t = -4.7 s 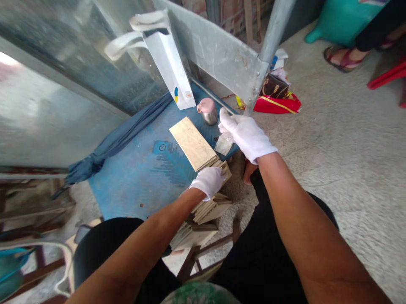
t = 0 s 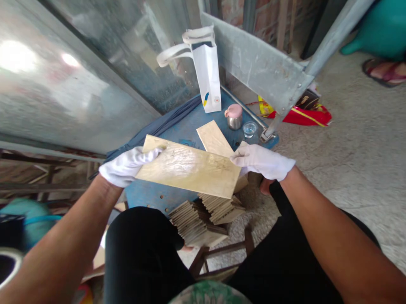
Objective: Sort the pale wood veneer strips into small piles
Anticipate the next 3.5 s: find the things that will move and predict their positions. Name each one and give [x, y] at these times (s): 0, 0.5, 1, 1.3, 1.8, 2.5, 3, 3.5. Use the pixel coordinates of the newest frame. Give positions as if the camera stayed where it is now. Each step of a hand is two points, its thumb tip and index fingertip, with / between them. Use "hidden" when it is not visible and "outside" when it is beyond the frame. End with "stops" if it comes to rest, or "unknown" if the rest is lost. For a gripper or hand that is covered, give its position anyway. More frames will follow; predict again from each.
pale wood veneer strip: [189, 167] [234, 171] [242, 179] [245, 182] [241, 184] stops
left hand: [162, 151]/[167, 155] [238, 169]/[229, 169] unknown
right hand: [226, 160]/[231, 162] [236, 136]/[243, 146] [236, 136]/[243, 142] [235, 135]/[242, 143] [235, 142]/[244, 153] [229, 146]/[239, 154] stops

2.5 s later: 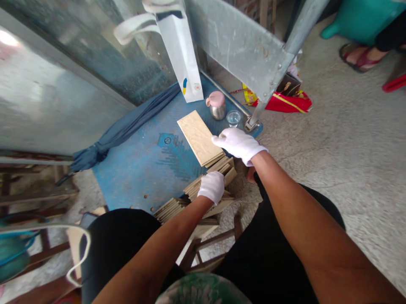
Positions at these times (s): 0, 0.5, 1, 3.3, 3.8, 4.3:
left hand: [223, 180]/[218, 181] [214, 180]/[209, 177] [217, 184]/[211, 182] [202, 163]/[202, 158] [203, 162]/[201, 161] [202, 160]/[199, 160]
right hand: [210, 139]/[221, 147] [209, 138]/[221, 145] [210, 140]/[220, 146] [213, 150]/[219, 154] stops

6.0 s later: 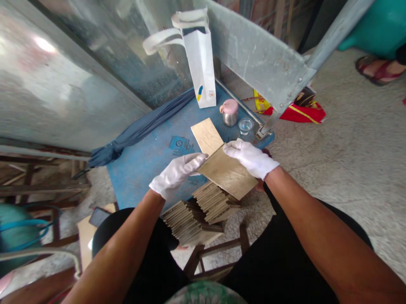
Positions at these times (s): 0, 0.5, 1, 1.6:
pale wood veneer strip: [227, 172] [230, 174] [238, 178] [240, 182]
left hand: [208, 160]/[212, 160] [227, 166]/[219, 171] [242, 182]/[236, 184] [237, 185]/[234, 185]
right hand: [222, 147]/[220, 151] [219, 150]/[222, 156] [231, 122]/[229, 137] [234, 119]/[232, 135]

